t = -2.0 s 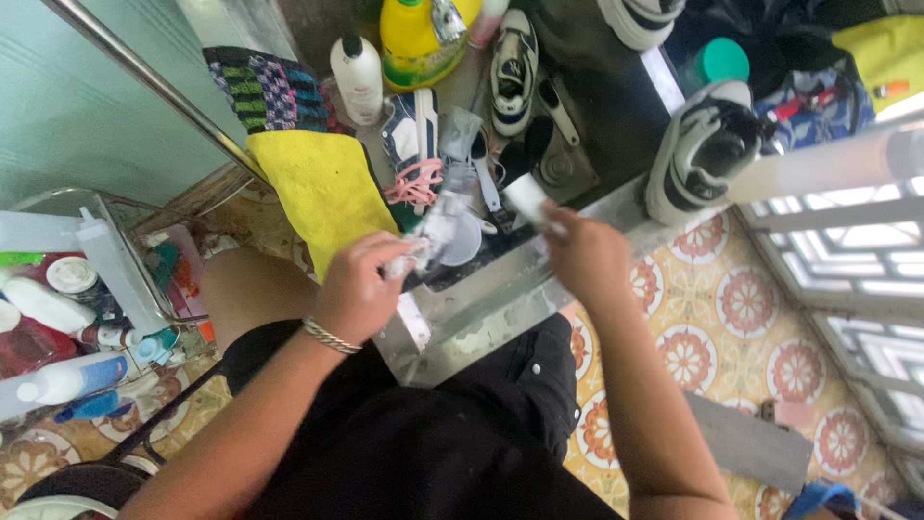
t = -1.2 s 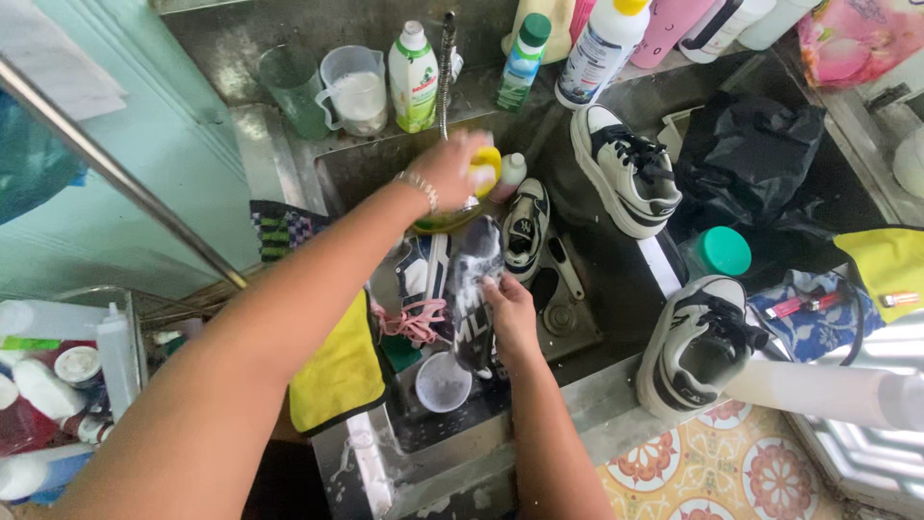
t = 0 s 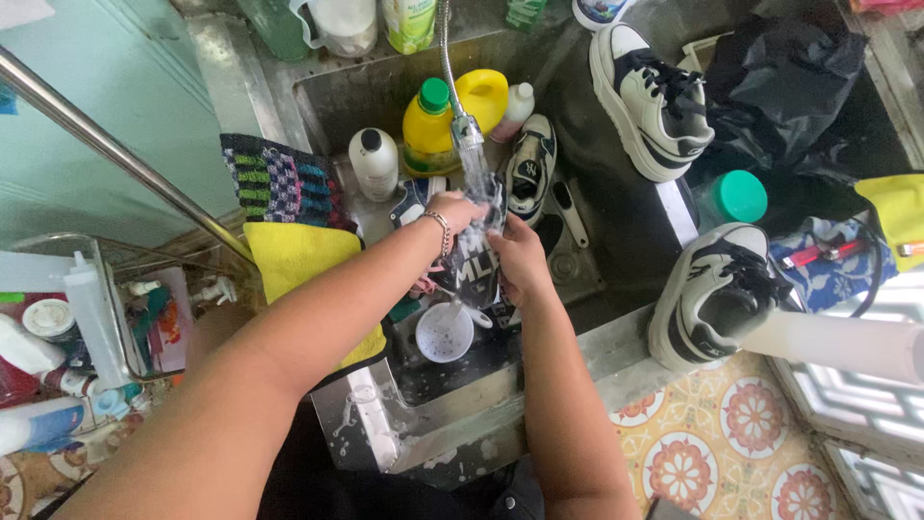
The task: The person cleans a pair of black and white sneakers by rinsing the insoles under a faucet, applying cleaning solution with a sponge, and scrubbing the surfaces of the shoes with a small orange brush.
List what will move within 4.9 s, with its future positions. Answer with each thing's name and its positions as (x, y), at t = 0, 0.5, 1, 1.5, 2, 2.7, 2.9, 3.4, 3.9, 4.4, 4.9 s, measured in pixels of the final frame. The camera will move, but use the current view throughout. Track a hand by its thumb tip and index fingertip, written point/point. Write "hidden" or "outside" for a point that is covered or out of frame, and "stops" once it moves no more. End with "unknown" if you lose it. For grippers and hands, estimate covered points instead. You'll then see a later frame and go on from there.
black MLB insole with green underside: (476, 253) (478, 244) (483, 207) (475, 211) (479, 196) (509, 175) (513, 175) (500, 193) (480, 178) (454, 197) (424, 220)
left hand: (486, 207)/(483, 212) (482, 175)/(478, 196) (472, 178)/(475, 158) (455, 158)/(457, 159) (464, 158)/(481, 162) (502, 173)/(493, 180) (507, 179)/(489, 183) (504, 200)/(507, 183) (487, 198)/(482, 198) (486, 207)/(474, 200) (434, 246)/(426, 223)
right hand: (488, 233)/(487, 212) (482, 228)/(483, 207) (476, 226)/(481, 224) (482, 229)/(485, 226) (495, 196)/(481, 191) (498, 189)/(498, 176) (502, 191)/(505, 182) (459, 198)/(484, 167) (481, 181)/(480, 156) (497, 151)/(479, 183) (481, 160)/(470, 173)

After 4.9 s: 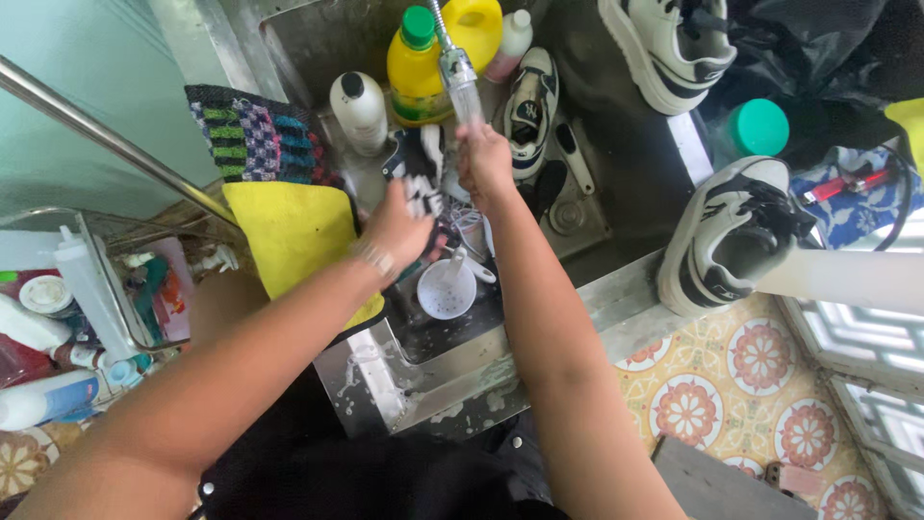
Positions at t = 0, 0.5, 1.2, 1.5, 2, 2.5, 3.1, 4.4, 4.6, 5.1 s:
black MLB insole with green underside: (417, 188) (358, 276) (351, 273) (348, 277) (331, 274) (338, 286) (397, 343) (426, 338) (414, 336) (416, 342)
small orange brush: (550, 182) (550, 182) (550, 182) (519, 169) (469, 207) (385, 315) outside outside outside outside
left hand: (430, 215)/(420, 191) (367, 322)/(311, 266) (361, 332)/(315, 283) (360, 336)/(323, 285) (349, 335)/(338, 301) (369, 339)/(345, 292) (413, 387)/(400, 319) (423, 406)/(414, 318) (413, 408)/(407, 319) (413, 407)/(407, 321)
right hand: (473, 120)/(461, 135) (552, 136)/(574, 130) (549, 170)/(553, 168) (534, 176)/(534, 179) (540, 181)/(546, 161) (466, 309)/(466, 301) (440, 371)/(439, 325) (418, 403)/(399, 376) (427, 391)/(416, 358) (425, 395)/(417, 365)

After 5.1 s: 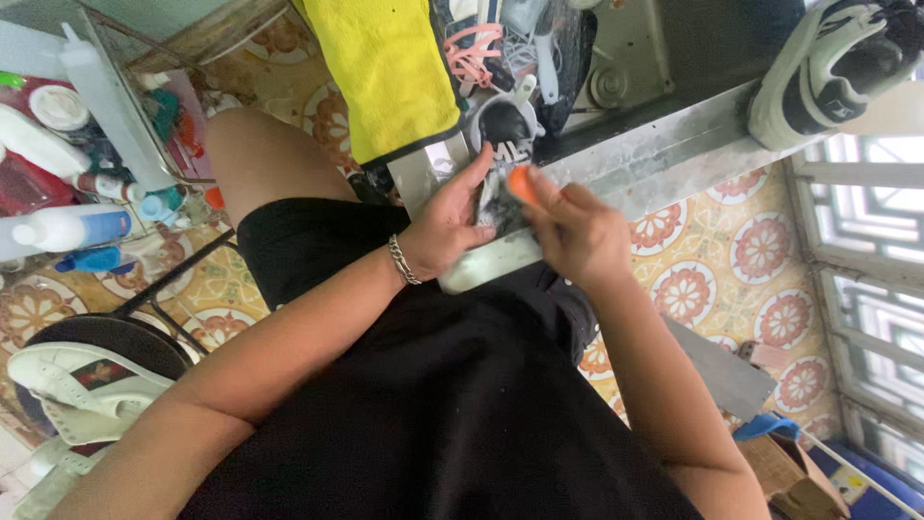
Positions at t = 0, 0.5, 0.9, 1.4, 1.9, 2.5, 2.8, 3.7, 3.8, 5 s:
black MLB insole with green underside: (504, 166) (517, 173) (525, 170) (518, 179) (527, 169) (533, 177) (535, 180) (540, 180) (538, 183) (552, 174)
small orange brush: (525, 188) (495, 206) (539, 168) (509, 197) (496, 216) (499, 220) (507, 210) (554, 194) (603, 163) (528, 190)
left hand: (495, 233)/(493, 145) (491, 244)/(504, 159) (488, 249)/(509, 159) (491, 249)/(508, 159) (490, 252)/(510, 161) (487, 254)/(513, 170) (499, 235)/(514, 176) (510, 222)/(519, 171) (511, 221)/(517, 172) (510, 217)/(532, 188)
right hand: (519, 213)/(523, 174) (519, 221)/(500, 186) (529, 204)/(529, 163) (523, 215)/(516, 174) (518, 227)/(510, 192) (534, 222)/(518, 199) (538, 219)/(525, 197) (574, 201)/(564, 172) (588, 186)/(579, 159) (535, 207)/(540, 167)

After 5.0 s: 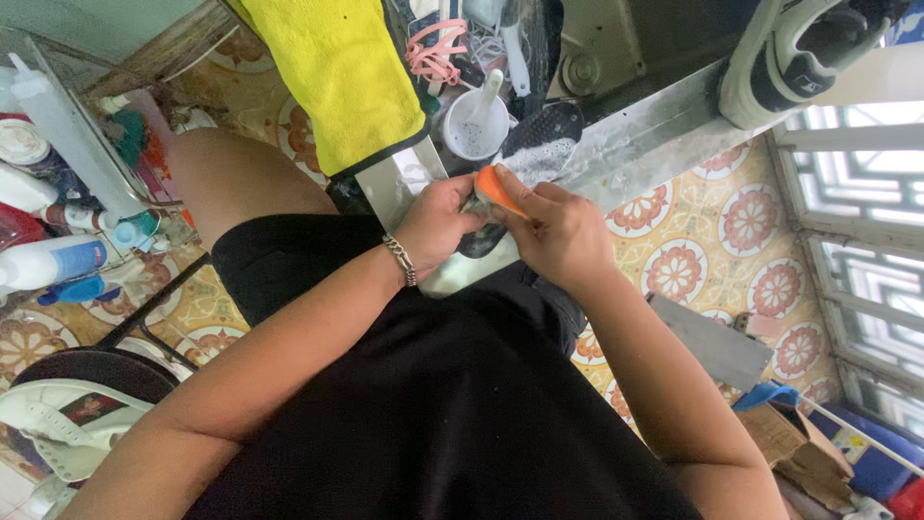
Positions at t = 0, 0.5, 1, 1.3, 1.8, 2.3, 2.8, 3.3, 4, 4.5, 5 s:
black MLB insole with green underside: (525, 170) (528, 168) (522, 178) (525, 166) outside (508, 2) (501, 13) (512, 31) (520, 56) (517, 21) outside
small orange brush: (500, 191) (501, 185) (522, 172) (618, 116) (638, 112) (643, 112) (638, 112) (641, 110) hidden hidden hidden
left hand: (488, 218)/(507, 186) (491, 219)/(509, 189) (489, 220)/(509, 186) (493, 198)/(511, 164) outside outside outside/(502, 4) outside outside/(515, 2) outside outside
right hand: (509, 207)/(510, 166) (513, 211)/(512, 167) (519, 199)/(521, 161) (599, 138)/(623, 95) (623, 129)/(662, 88) (626, 128)/(669, 83) (624, 128)/(664, 84) (627, 124)/(667, 79) (552, 2)/(548, 21) outside/(545, 27) outside

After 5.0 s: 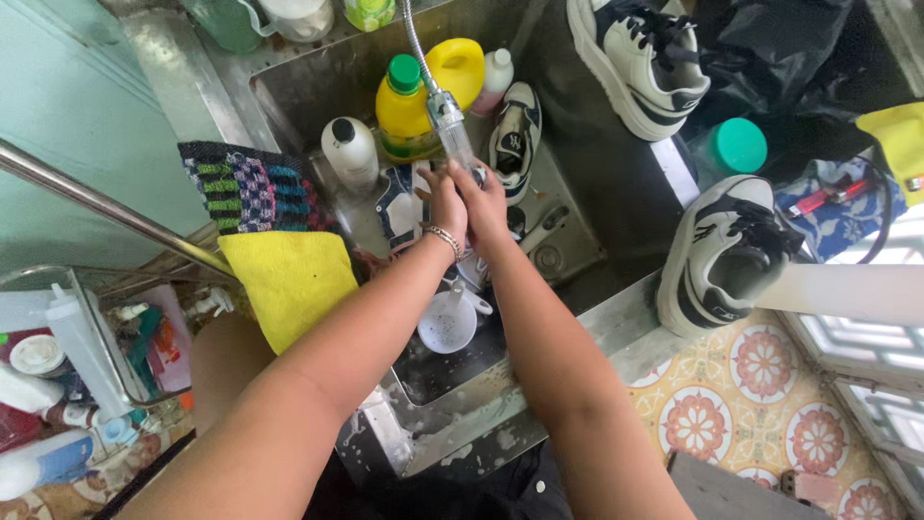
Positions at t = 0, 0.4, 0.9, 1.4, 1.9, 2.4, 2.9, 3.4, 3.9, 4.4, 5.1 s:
left hand: (443, 166)/(437, 167) (433, 161)/(458, 162) (439, 156)/(452, 156) (428, 152)/(467, 151) (424, 152)/(455, 150) (430, 152)/(461, 153) (508, 172)/(500, 187) (488, 161)/(492, 183) (492, 157)/(486, 176) (431, 162)/(458, 163) (425, 156)/(450, 152)
right hand: (456, 168)/(455, 164) (463, 150)/(458, 178) (448, 158)/(459, 163) (457, 161)/(460, 174) (452, 167)/(467, 153) (448, 167)/(468, 161) (473, 206)/(471, 201) (547, 183)/(522, 181) (514, 158)/(482, 169) (474, 162)/(469, 151) (497, 143)/(482, 139)

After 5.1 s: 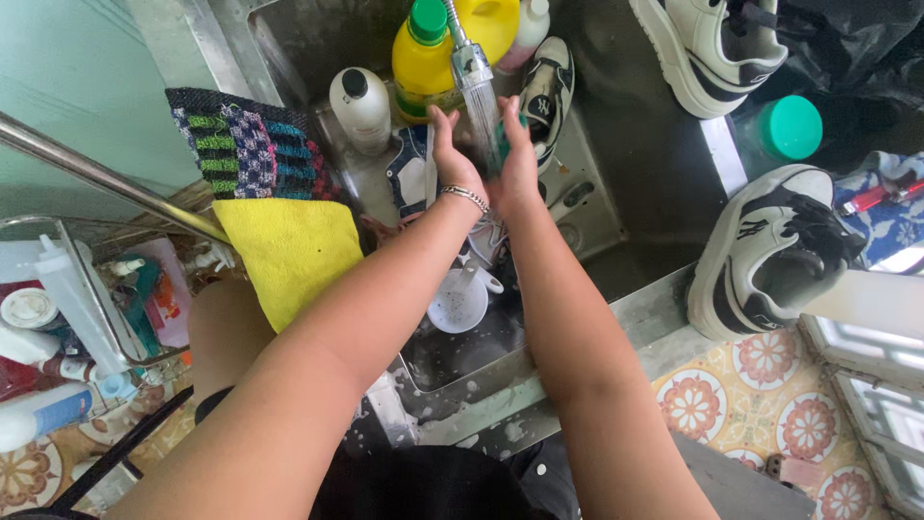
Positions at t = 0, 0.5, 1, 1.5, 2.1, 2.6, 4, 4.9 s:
black MLB insole with green underside: (488, 144) (475, 138) (492, 170) (489, 138) (490, 164) (495, 191) (491, 166) outside
left hand: (431, 115)/(459, 111) (467, 131)/(424, 142) (493, 138)/(497, 128) (488, 127)/(494, 122) (479, 138)/(492, 133) (494, 117)/(496, 118) (480, 143)/(497, 142) (425, 359)/(428, 354)
right hand: (513, 104)/(496, 98) (499, 159)/(500, 155) (492, 198)/(499, 154) (488, 172)/(491, 168) (484, 177)/(479, 180) (485, 232)/(496, 217) (487, 216)/(544, 190) outside

